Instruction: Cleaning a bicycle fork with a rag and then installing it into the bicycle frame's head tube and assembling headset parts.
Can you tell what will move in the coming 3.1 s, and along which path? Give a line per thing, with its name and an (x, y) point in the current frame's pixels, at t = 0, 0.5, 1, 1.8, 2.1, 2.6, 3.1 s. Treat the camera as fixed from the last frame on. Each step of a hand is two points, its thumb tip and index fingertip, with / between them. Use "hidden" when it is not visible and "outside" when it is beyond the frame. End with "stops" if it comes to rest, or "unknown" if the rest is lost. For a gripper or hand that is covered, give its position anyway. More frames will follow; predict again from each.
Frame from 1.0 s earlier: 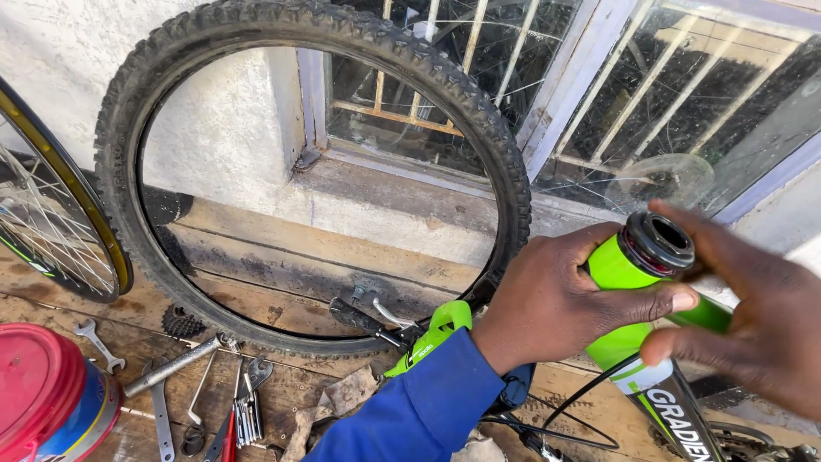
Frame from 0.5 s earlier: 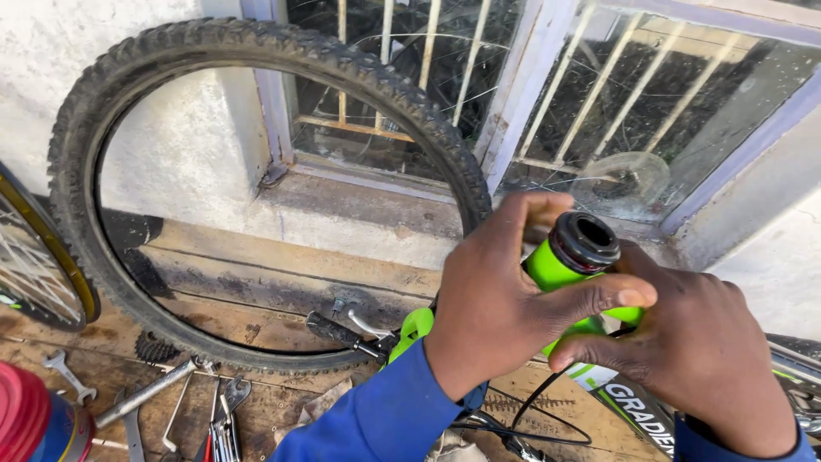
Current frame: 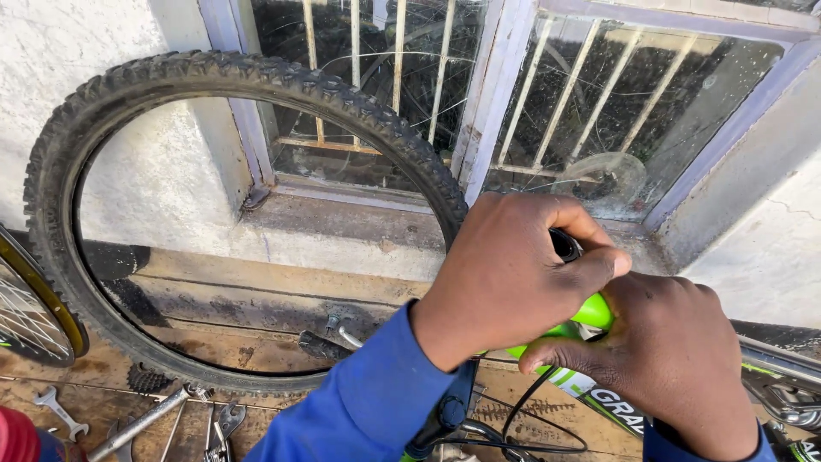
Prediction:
left hand: (619, 254)/(617, 262) (595, 290)/(654, 267) (625, 262)/(626, 234) (636, 254)/(618, 232) (624, 285)/(641, 268) (608, 259)/(590, 229) (583, 291)/(633, 263)
right hand: (528, 362)/(623, 336) (529, 350)/(604, 312) (539, 319)/(595, 280) (560, 308)/(595, 278) (563, 313)/(600, 293) (569, 319)/(600, 316) (560, 308)/(595, 295)

